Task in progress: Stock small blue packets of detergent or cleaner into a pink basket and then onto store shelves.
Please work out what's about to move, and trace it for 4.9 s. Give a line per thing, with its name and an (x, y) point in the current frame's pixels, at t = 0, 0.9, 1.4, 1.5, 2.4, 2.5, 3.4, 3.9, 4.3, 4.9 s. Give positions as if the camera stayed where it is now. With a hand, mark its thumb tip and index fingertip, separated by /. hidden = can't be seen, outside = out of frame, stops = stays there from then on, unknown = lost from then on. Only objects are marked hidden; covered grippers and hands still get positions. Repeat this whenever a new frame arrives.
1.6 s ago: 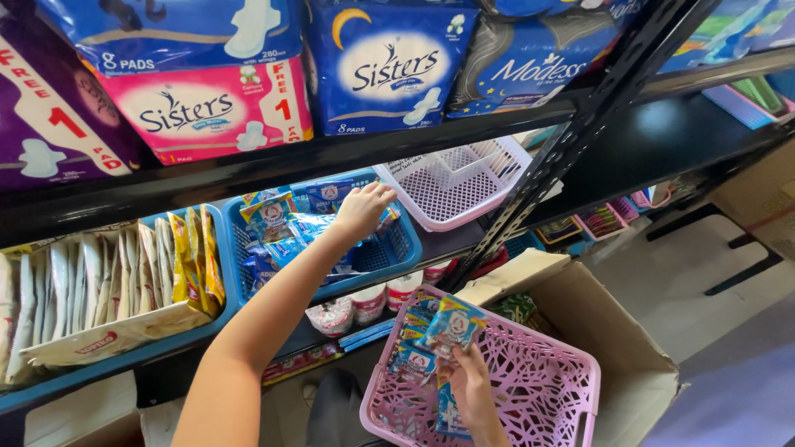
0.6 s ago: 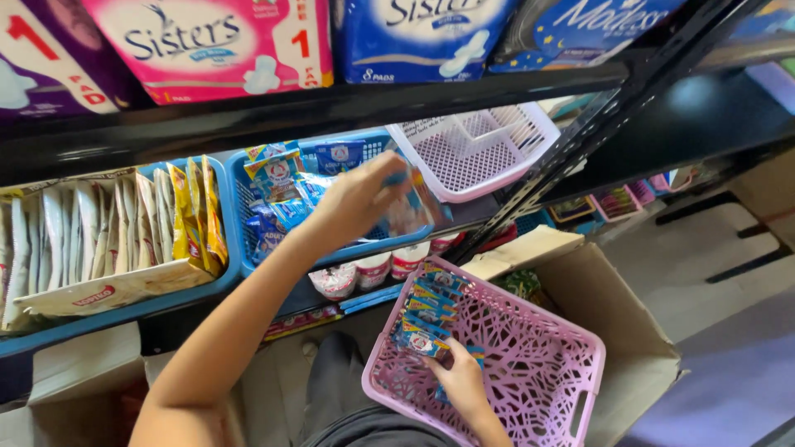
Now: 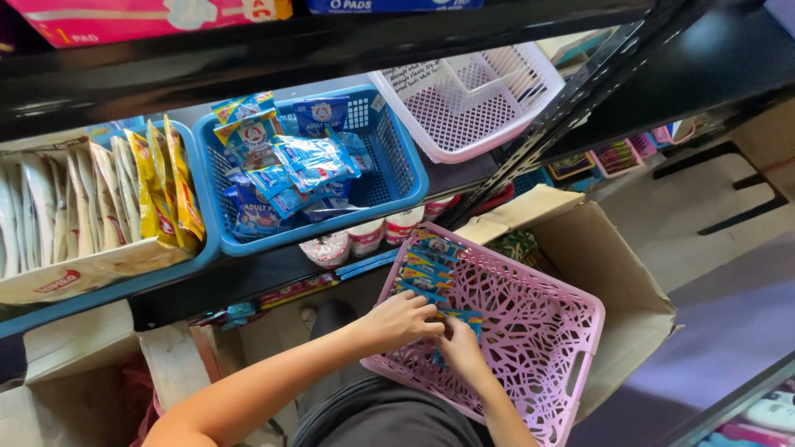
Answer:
light blue sachet: (432, 318) (426, 320) (420, 322) (421, 318) (397, 328) (398, 329) (402, 331) (403, 332) stops
left hand: (426, 333)/(437, 330) (409, 321)/(422, 307) (403, 320)/(417, 313) (403, 318)/(414, 311) (408, 273)/(412, 259) (394, 215)/(394, 200) (377, 145)/(390, 118) (373, 195)/(384, 175) (381, 182)/(389, 170) (387, 162)/(400, 151)
right hand: (433, 331)/(434, 322) (414, 333)/(429, 312) (413, 338)/(433, 319) (413, 334)/(433, 319) (398, 364)/(390, 337) (397, 365)/(391, 339) (399, 370)/(395, 347) stops

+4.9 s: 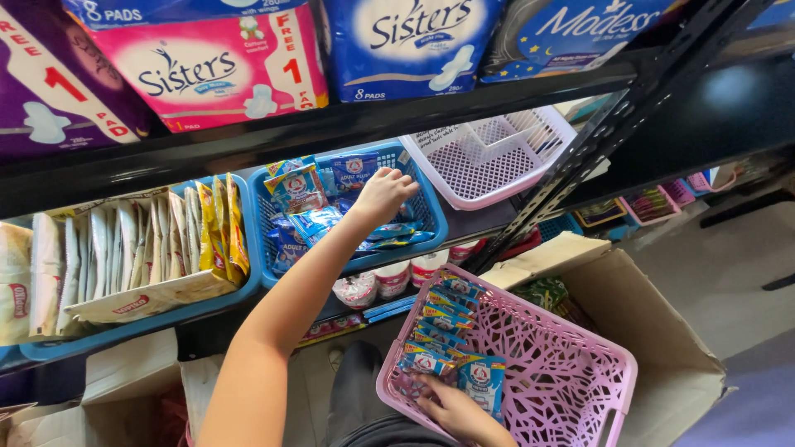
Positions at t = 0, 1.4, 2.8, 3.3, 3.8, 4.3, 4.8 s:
light blue sachet: (407, 199) (443, 353) (415, 368) hidden hidden hidden hidden
light blue sachet: (297, 189) (297, 189) (336, 184) (435, 377) (431, 376) (419, 377) (420, 377)
left hand: (401, 201)/(413, 191) (432, 379)/(438, 371) (319, 186)/(315, 172) (426, 368)/(437, 363) (416, 371)/(439, 359) (401, 350)/(390, 337) (398, 350)/(392, 341)
right hand: (419, 405)/(414, 380) (427, 407)/(414, 395) (425, 400)/(413, 384) (444, 395)/(428, 376) (439, 396)/(436, 378) (430, 389)/(425, 372) (426, 394)/(429, 375)

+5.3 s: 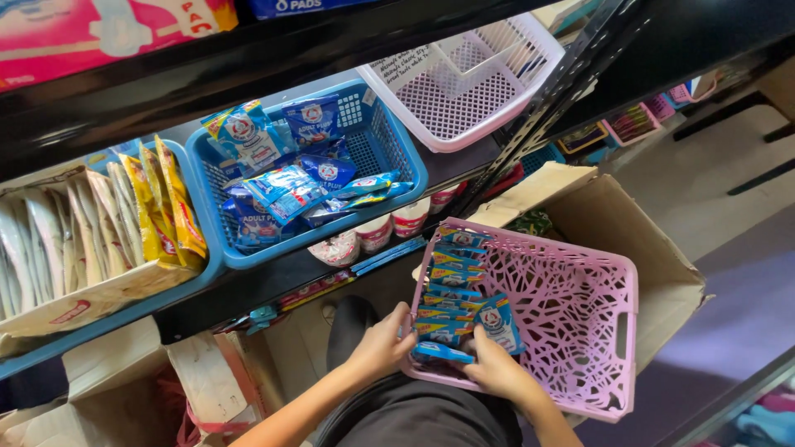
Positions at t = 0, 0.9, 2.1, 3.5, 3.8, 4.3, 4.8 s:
light blue sachet: (496, 323) (500, 302) (500, 262) stops
light blue sachet: (369, 185) (369, 185) (369, 185) (369, 185) (369, 185) (379, 167) (518, 280)
light blue sachet: (379, 195) (379, 195) (379, 195) (379, 195) (379, 195) (351, 200) (391, 264)
left hand: (415, 334)/(407, 318) (411, 333)/(403, 307) (400, 319)/(400, 285) (377, 249)/(371, 227) (360, 214)/(359, 197) (340, 200)/(340, 194) (358, 256)/(365, 258)
right hand: (457, 365)/(469, 338) (512, 293)/(510, 288) (517, 259)/(516, 259) unknown

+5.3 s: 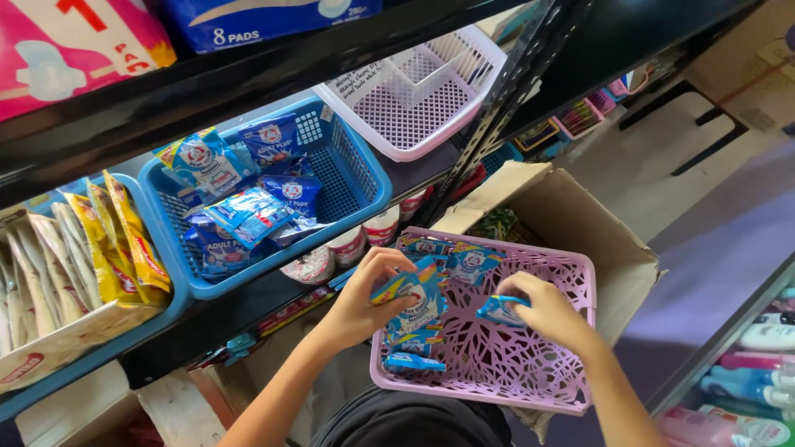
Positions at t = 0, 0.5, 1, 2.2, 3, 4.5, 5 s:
light blue sachet: (504, 310) (463, 274) (479, 268) hidden hidden hidden hidden
light blue sachet: (411, 296) (433, 313) (493, 304) (482, 273) (472, 276) (453, 275) (453, 275)
left hand: (417, 305)/(413, 273) (439, 320)/(442, 301) (492, 308)/(493, 293) (465, 274)/(484, 241) (464, 279)/(469, 232) (295, 272)/(293, 253) (240, 239)/(241, 222)
right hand: (515, 307)/(501, 295) (461, 274)/(454, 263) (528, 299)/(519, 277) (464, 288)/(487, 264) (461, 294)/(484, 272) (451, 292)/(463, 274) (334, 305)/(329, 270)

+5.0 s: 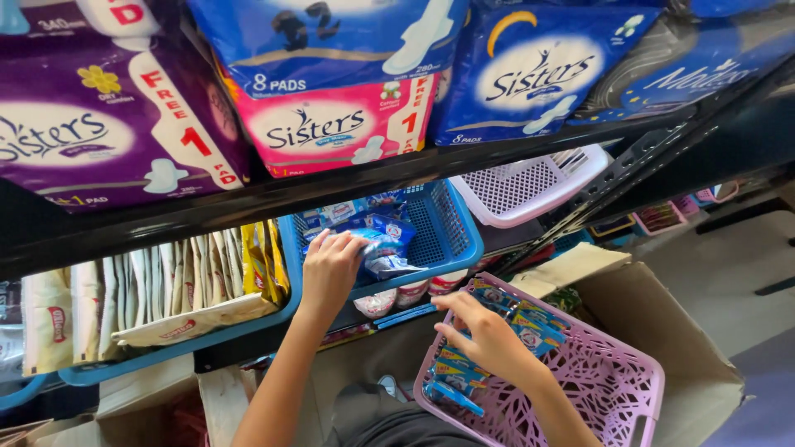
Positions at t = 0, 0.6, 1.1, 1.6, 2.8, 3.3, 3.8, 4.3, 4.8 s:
light blue sachet: (356, 242) (472, 285) (491, 307) (556, 373) (539, 357) (537, 354) (537, 354) hidden hidden
light blue sachet: (338, 212) (343, 212) (347, 212) (470, 266) (549, 338) (545, 343) stops
dark blue Adult Plus sachet: (393, 266) (393, 266) (393, 266) (393, 266) (393, 266) (393, 266) (393, 266) (393, 266) (411, 261)
left hand: (360, 255)/(366, 242) (398, 213)/(385, 199) (341, 202)/(334, 184) (446, 269)/(449, 252) (528, 356)/(553, 345) (507, 335)/(522, 309) (370, 254)/(363, 228) (379, 273)/(395, 253) (405, 275)/(399, 267)
right hand: (437, 331)/(435, 299) (466, 302)/(467, 288) (498, 319)/(493, 308) (560, 381)/(564, 368) (520, 379)/(540, 358) (535, 407)/(556, 385) (521, 378)/(529, 358) (501, 370)/(502, 342) (489, 362)/(487, 337)

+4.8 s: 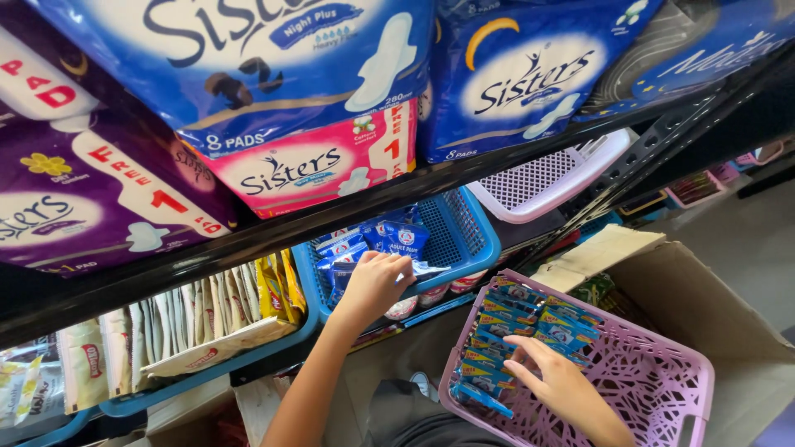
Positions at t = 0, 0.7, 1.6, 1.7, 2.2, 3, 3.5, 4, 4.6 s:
dark blue Adult Plus sachet: (422, 267) (510, 316) (604, 360) (611, 372) (575, 387) (575, 382) (578, 381) (554, 375) (554, 375)
dark blue Adult Plus sachet: (404, 240) (404, 240) (451, 244) (476, 267) (591, 409) (564, 393) (568, 389) (549, 393) (549, 393)
left hand: (416, 284)/(409, 277) (466, 266)/(459, 257) (457, 260)/(445, 232) (485, 280)/(471, 249) (584, 424)/(591, 388) (554, 392)/(576, 382) (560, 392)/(600, 361) (452, 304)/(454, 277) (357, 289)/(355, 275)
right hand: (510, 364)/(506, 338) (515, 333)/(511, 322) (589, 377)/(597, 360) (602, 391)/(607, 373) (572, 403)/(583, 383) (570, 411)/(573, 382) (565, 413)/(568, 395) (577, 410)/(587, 389) (432, 253)/(431, 240)

